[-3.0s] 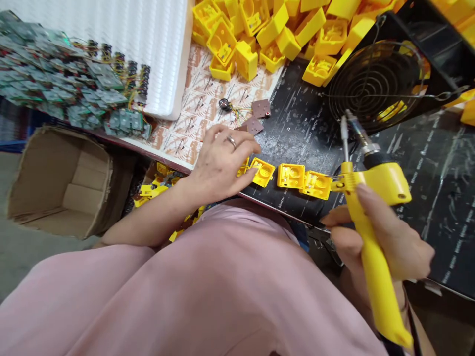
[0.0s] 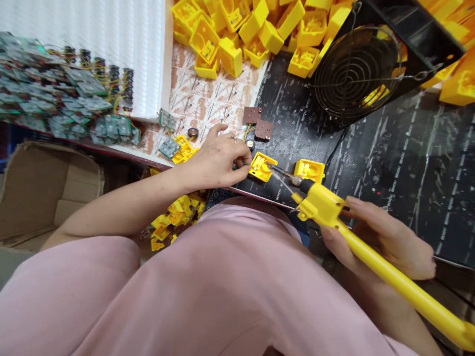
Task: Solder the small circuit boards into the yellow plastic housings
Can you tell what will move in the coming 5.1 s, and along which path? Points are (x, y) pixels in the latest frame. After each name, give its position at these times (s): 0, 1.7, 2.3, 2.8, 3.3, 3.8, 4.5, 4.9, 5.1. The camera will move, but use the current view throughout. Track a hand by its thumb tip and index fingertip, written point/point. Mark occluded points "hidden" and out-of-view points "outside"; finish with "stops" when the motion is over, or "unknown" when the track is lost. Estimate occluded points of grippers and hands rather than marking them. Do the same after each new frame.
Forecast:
yellow soldering gun: (347, 233) (347, 225) (337, 232) (332, 225) (371, 212) (335, 168) (319, 165) (296, 166) (296, 163)
yellow plastic housing: (262, 167) (262, 168) (264, 168) (264, 167) (263, 167) (247, 164) (221, 158) stops
yellow plastic housing: (309, 173) (309, 173) (309, 173) (309, 173) (309, 173) (307, 174) (286, 169) (262, 175) (262, 173)
small wired circuit board: (263, 130) (263, 130) (263, 130) (263, 130) (263, 130) (263, 130) (258, 99) (206, 151) hidden
left hand: (245, 165)/(244, 169) (251, 155)/(251, 162) (252, 156)/(251, 161) (252, 156)/(250, 161) (251, 155)/(249, 161) (250, 174)/(262, 171) (264, 107)/(255, 97) (224, 156)/(225, 148) (217, 160)/(228, 149)
right hand: (320, 220)/(343, 197) (316, 210)/(353, 189) (311, 214)/(316, 217) (309, 209)/(314, 218) (320, 214)/(355, 177) (301, 184)/(313, 167) (285, 183)/(294, 163) (264, 190)/(272, 166) (263, 189)/(270, 163)

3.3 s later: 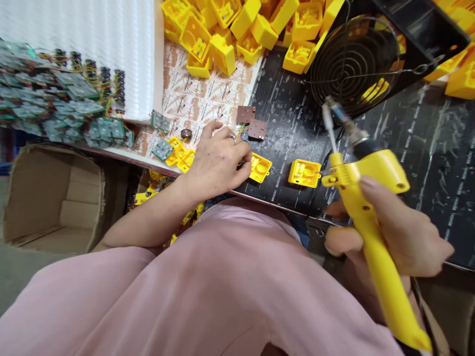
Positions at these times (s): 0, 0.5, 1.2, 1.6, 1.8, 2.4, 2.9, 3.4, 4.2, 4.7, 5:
yellow soldering gun: (365, 218) (332, 168) (315, 166) (290, 167) (290, 164) (287, 167) (341, 214) (343, 230) (310, 237) (315, 239) (334, 243)
yellow plastic housing: (258, 168) (241, 165) (214, 159) (214, 159) (214, 159) (214, 159) hidden hidden hidden hidden hidden
yellow plastic housing: (305, 174) (303, 175) (281, 170) (256, 177) (257, 175) (255, 176) (248, 170) stops
small wired circuit board: (257, 129) (257, 129) (248, 98) (198, 153) hidden hidden hidden hidden hidden hidden hidden
left hand: (246, 155)/(244, 161) (245, 175)/(258, 172) (256, 107)/(247, 95) (216, 158)/(218, 149) (210, 161)/(223, 150) (213, 155)/(219, 148) (234, 161)/(235, 164) (237, 157)/(233, 160) stops
right hand: (314, 217)/(348, 181) (297, 184)/(308, 167) (281, 184)/(289, 165) (259, 191)/(265, 168) (258, 190)/(263, 164) (256, 188)/(261, 165) (316, 231)/(332, 186) (327, 217)/(367, 189) (281, 217)/(287, 224) (292, 209)/(294, 218) (306, 217)/(308, 223)

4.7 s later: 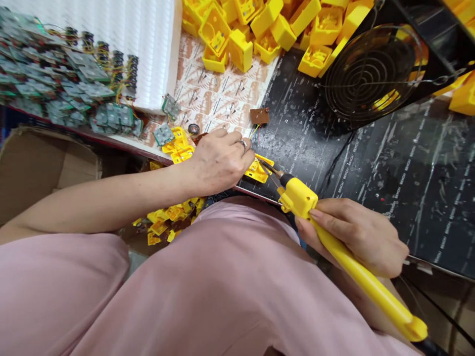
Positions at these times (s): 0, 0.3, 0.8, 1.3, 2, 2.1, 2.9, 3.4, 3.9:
yellow soldering gun: (328, 237) (348, 242) (357, 235) (347, 233) (337, 246) (332, 244) (334, 251) (342, 255) (342, 238)
left hand: (249, 151)/(238, 159) (249, 150)/(239, 159) (247, 150)/(240, 159) (248, 151)/(239, 157) (241, 164)/(232, 166) stops
right hand: (304, 208)/(307, 216) (318, 216)/(322, 222) (323, 211)/(361, 191) (315, 214)/(340, 189) (307, 225)/(315, 228) (301, 223)/(308, 228) (301, 224)/(310, 234) (319, 232)/(321, 238) (311, 217)/(323, 199)

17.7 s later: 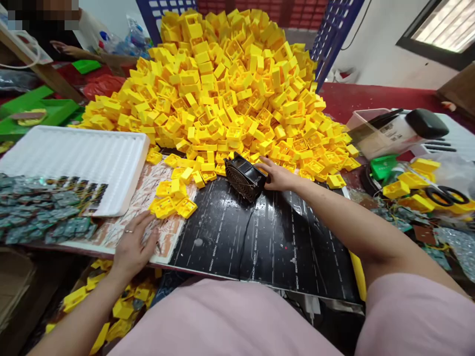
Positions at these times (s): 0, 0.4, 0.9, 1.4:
left hand: (156, 231)/(159, 212) (157, 230)/(161, 217) (167, 296)/(177, 287) outside

